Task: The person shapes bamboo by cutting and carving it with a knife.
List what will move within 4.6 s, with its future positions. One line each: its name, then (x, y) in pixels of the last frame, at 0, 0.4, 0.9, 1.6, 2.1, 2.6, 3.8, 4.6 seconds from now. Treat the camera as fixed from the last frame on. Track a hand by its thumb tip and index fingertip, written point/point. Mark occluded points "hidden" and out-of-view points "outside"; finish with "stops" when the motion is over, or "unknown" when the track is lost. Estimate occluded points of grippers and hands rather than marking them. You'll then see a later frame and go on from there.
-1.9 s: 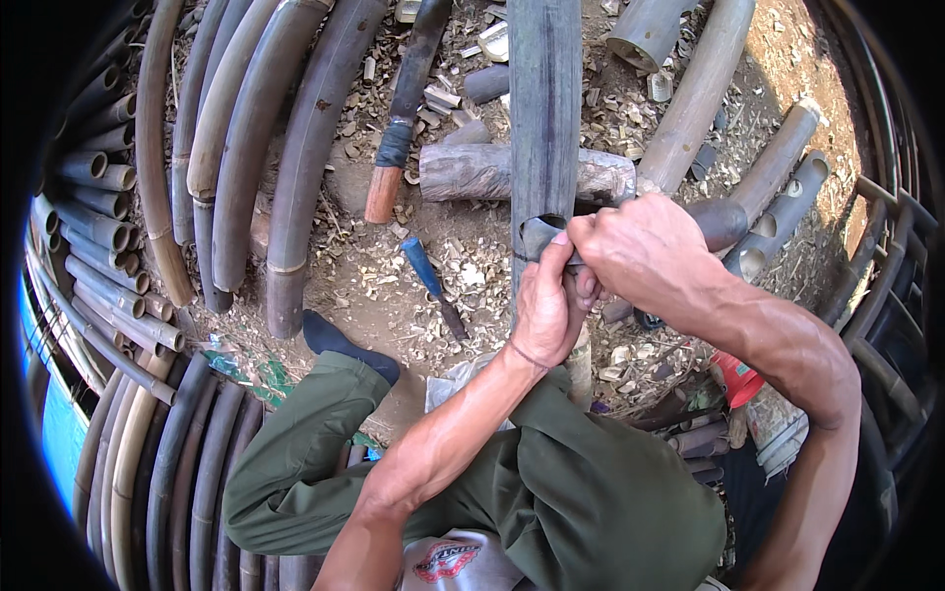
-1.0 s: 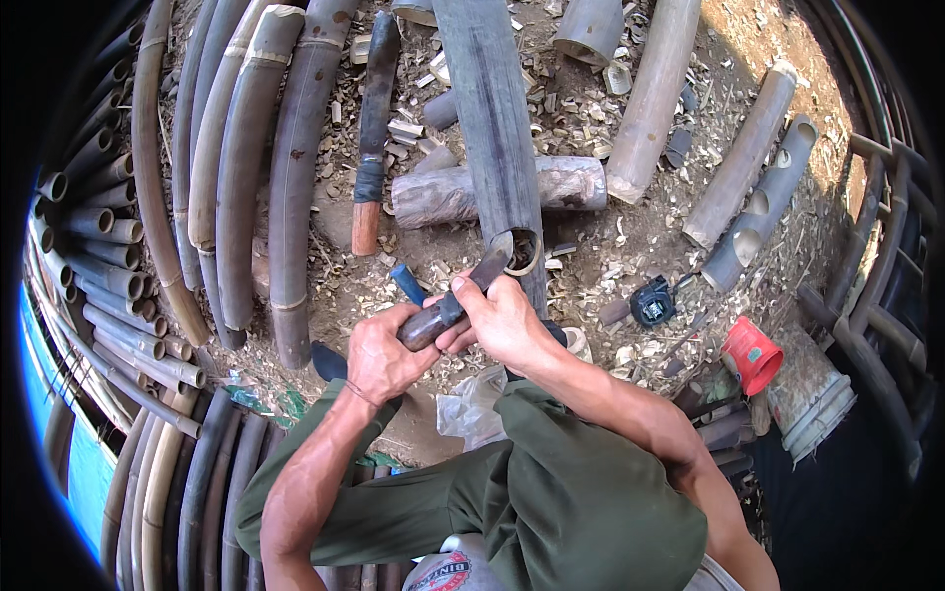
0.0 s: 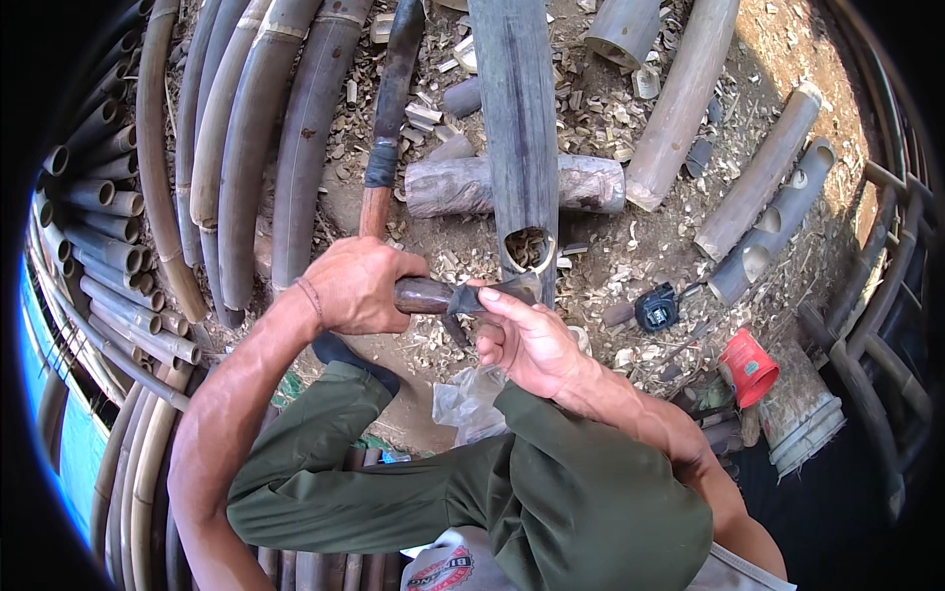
curved carving knife with dark handle: (465, 298) (527, 324) (470, 319) (478, 320) (551, 309) (468, 269) (497, 319) (617, 296)
left hand: (400, 316)/(414, 287) (518, 372)/(509, 351) (408, 335)/(421, 313) (419, 348)/(429, 318) (556, 368)/(536, 329) (412, 277)/(414, 259) (452, 336)/(455, 320) (630, 378)/(617, 298)
right hand: (493, 291)/(470, 289) (526, 304)/(519, 307) (502, 300)/(478, 297) (504, 307)/(484, 304) (543, 289)/(538, 292) (498, 262)/(479, 247) (522, 314)/(501, 302) (629, 328)/(624, 272)

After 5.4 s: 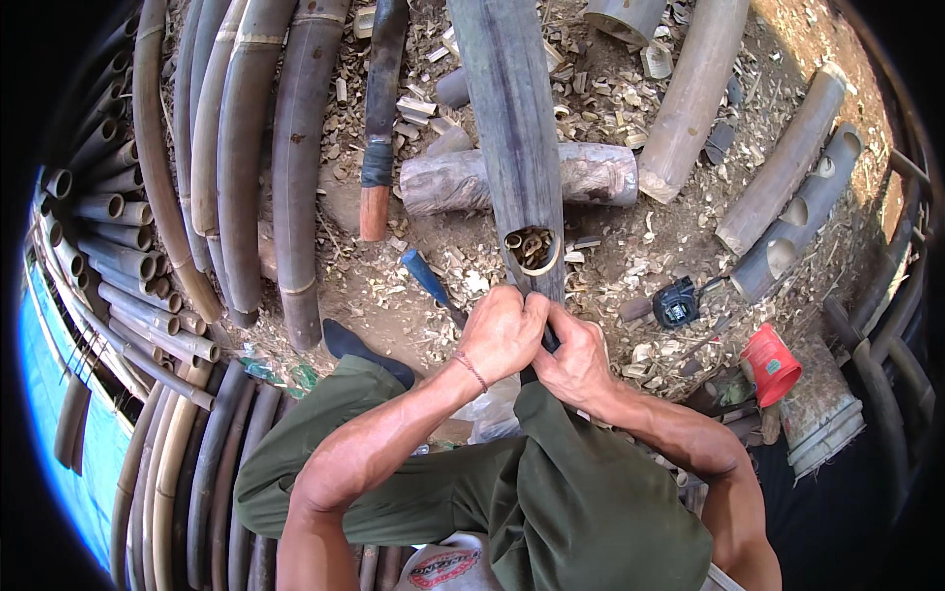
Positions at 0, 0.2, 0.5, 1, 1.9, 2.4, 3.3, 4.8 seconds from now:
curved carving knife with dark handle: (543, 334) (542, 337) (585, 319) (569, 368) (648, 290) (666, 281) (558, 421) (492, 439)
weathered gray bamboo with carved hole: (520, 177) (520, 177) (520, 177) (520, 177) (520, 177) (533, 179) (530, 179) (548, 171)
left hand: (538, 296)/(515, 324) (538, 288)/(512, 311) (583, 255)/(601, 300) (620, 341)/(611, 290) (535, 277)/(490, 224) (565, 269)/(519, 217) (558, 281)/(535, 220) (549, 276)/(536, 229)
right hand: (528, 335)/(532, 303) (521, 328)/(528, 297) (604, 283)/(592, 252) (582, 267)/(599, 250) (621, 257)/(640, 239) (669, 228)/(676, 226) (562, 399)/(551, 384) (570, 382)/(557, 374)

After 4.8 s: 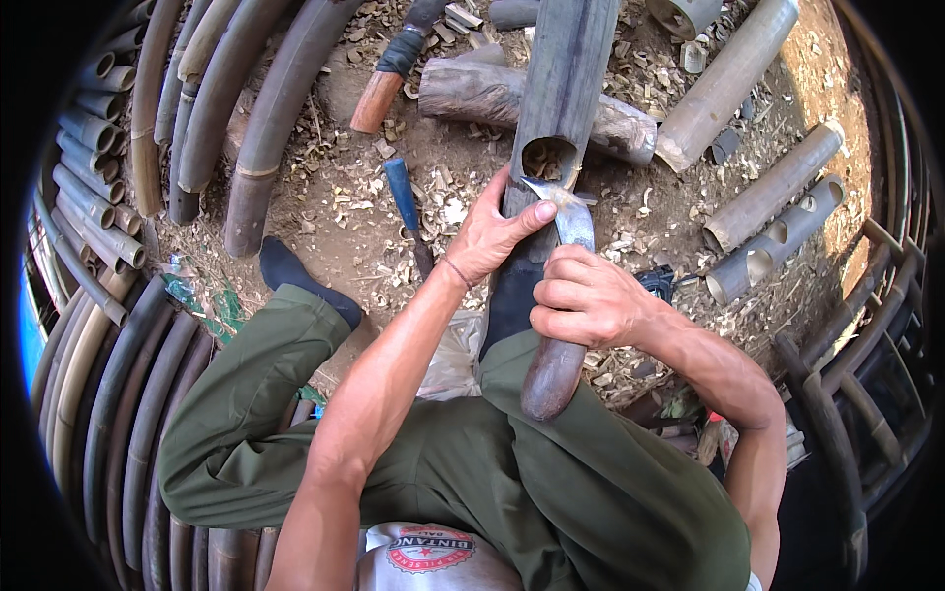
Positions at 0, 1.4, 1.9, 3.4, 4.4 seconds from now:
curved carving knife with dark handle: (569, 288) (759, 196) (645, 273) (613, 270) (613, 270)
short brown bamboo tube with trimmed end: (219, 81) (219, 81) outside hidden (787, 513)
green bamboo club: (566, 349) (566, 349) (566, 349) (656, 377) hidden
left hand: (556, 206)/(537, 171) (412, 159)/(384, 139) (287, 44)/(257, 5) unknown
right hand: (554, 333)/(545, 318) (706, 195)/(722, 167) (635, 267)/(625, 244) (607, 427)/(642, 386) outside

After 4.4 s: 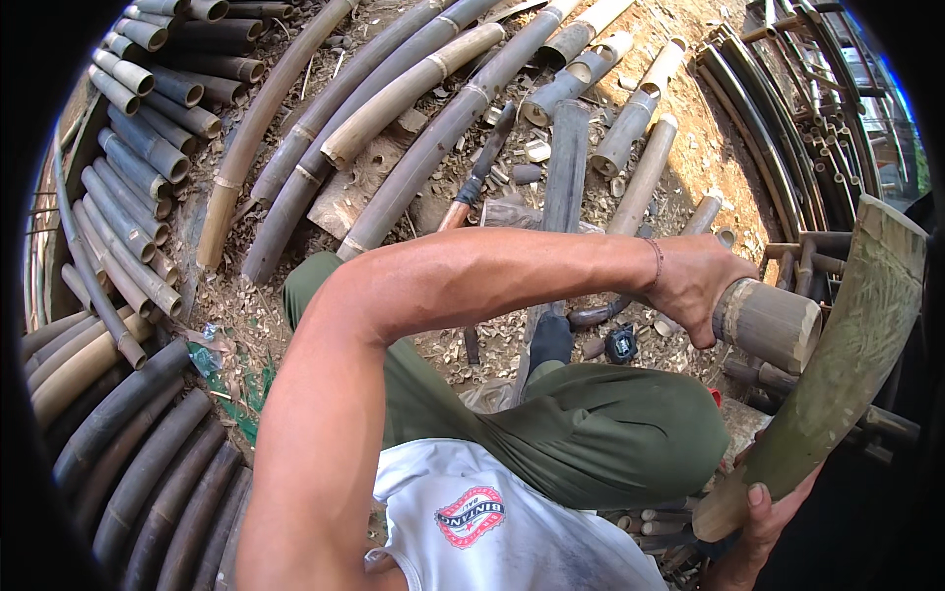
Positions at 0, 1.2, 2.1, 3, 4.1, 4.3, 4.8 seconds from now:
curved carving knife with dark handle: (598, 315) (598, 315) (598, 315) (613, 318) (604, 329) (594, 329) (597, 337)
weathered gray bamboo with carved hole: (555, 295) (555, 295) (555, 295) (555, 295) (555, 295) (555, 295) (554, 274)
short brown bamboo tube with trimmed end: (731, 310) (719, 322) (687, 304) (828, 333) (653, 284) (678, 291) (678, 291)
green bamboo club: (834, 377) (833, 450) (805, 390) (679, 357) stops
left hand: (700, 340)/(739, 300) (686, 341)/(726, 307) (667, 336)/(711, 295) (836, 325)/(763, 324) (632, 245)/(613, 211) (400, 259)/(373, 216) (371, 265)/(362, 222)
right hand: (760, 492)/(810, 420) (764, 516)/(785, 446) (732, 463)/(742, 412) (587, 307)/(599, 307) (588, 335)/(606, 319) (575, 353)/(596, 331) (535, 383)/(535, 371)

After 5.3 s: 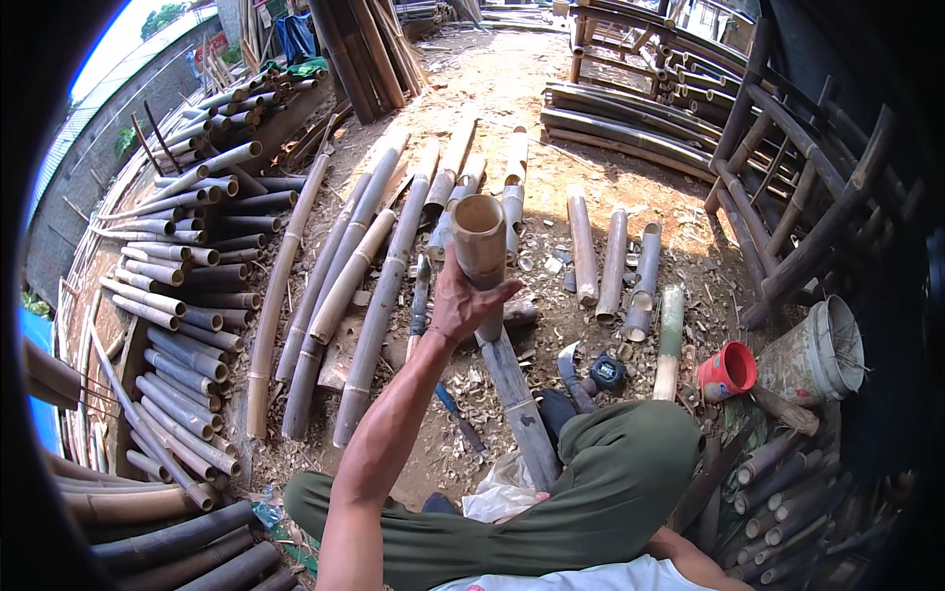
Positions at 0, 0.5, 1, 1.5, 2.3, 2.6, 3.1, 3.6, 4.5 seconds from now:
weathered gray bamboo with carved hole: (502, 362) (487, 342) (496, 354) (505, 372) (502, 357) (491, 337) stops
short brown bamboo tube with trimmed end: (481, 273) (381, 352) (418, 421) (439, 454) stops
machete with orange wooden handle: (421, 300) (421, 300) (421, 300) (421, 300) (414, 305) (422, 305) (509, 250) (535, 232) (525, 265)
left hand: (508, 286)/(466, 238) (346, 349)/(343, 353) (375, 430)/(381, 437) (383, 460)/(392, 473) (420, 351)/(403, 343) (427, 349)/(412, 343) (489, 297)/(473, 310) (480, 303)/(456, 324) (477, 301)/(455, 324)
right hand: (581, 503)/(576, 499) (546, 405)/(543, 401) (559, 414)/(557, 413) (555, 405)/(555, 408) (521, 405)/(521, 398) (576, 476)/(574, 468) (504, 266)/(503, 275) (561, 245)/(559, 242) (540, 260)/(560, 255)

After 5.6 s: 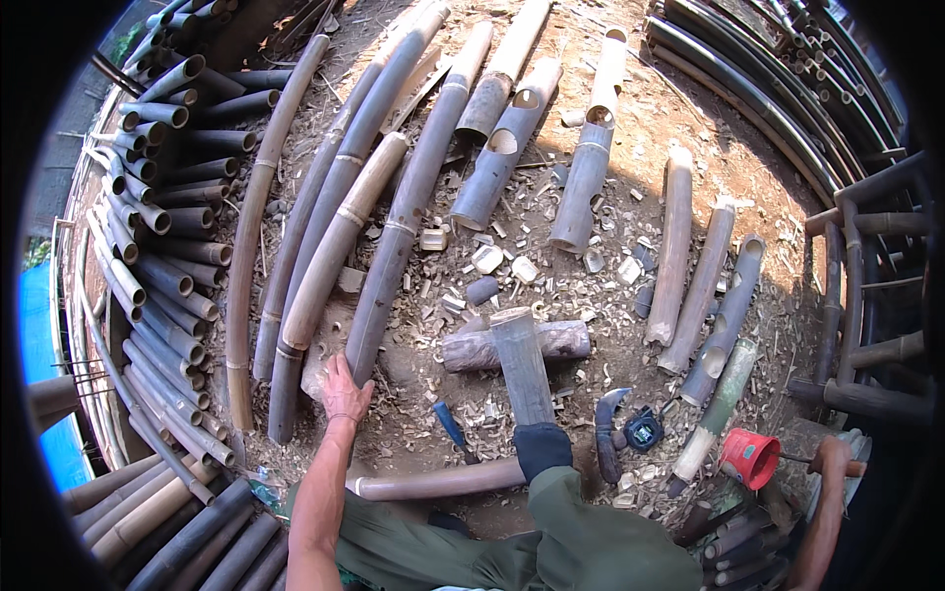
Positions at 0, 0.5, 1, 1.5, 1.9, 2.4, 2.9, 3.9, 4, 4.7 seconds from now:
curved carving knife with dark handle: (605, 433) (605, 433) (605, 433) (605, 433) (605, 433) (605, 433) (602, 430) (600, 495) stops
machete with orange wooden handle: (797, 458) (672, 296) (624, 283) (618, 287) (623, 315) stops
long thick purple-gray bamboo pole: (412, 199) (411, 228) (404, 233) stops
long slender brown bamboo pole: (253, 214) (253, 214) (253, 214) (226, 267) (203, 274) (155, 295) (155, 295) (155, 295) (155, 295) hidden
long dark gray-brown bamboo pole: (312, 185) (312, 185) (312, 185) (312, 185) (312, 185) (312, 185) (300, 196) (584, 220) (630, 209) (728, 110)
long dark blue-gray bamboo pole: (337, 185) (337, 185) (328, 217) (338, 226) (338, 226) (322, 214) (264, 258) (264, 258) (264, 258) hidden
short pale tan bamboo tube: (340, 236) (340, 236) (340, 236) (340, 236) (340, 236) (336, 247) (333, 272) stops
left hand: (367, 386)/(336, 351) (384, 383)/(365, 354) (303, 348)/(272, 344) (257, 413)/(230, 415) (269, 399)/(239, 384) (309, 401)/(281, 382) (236, 358)/(244, 364) (536, 218)/(517, 138) (573, 222)/(559, 131) unknown
right hand: (804, 472)/(819, 456) (664, 330)/(682, 313) (633, 334)/(652, 303) (645, 354)/(657, 320) (648, 398)/(664, 363) (621, 424)/(632, 393) (609, 416)/(617, 384) unknown

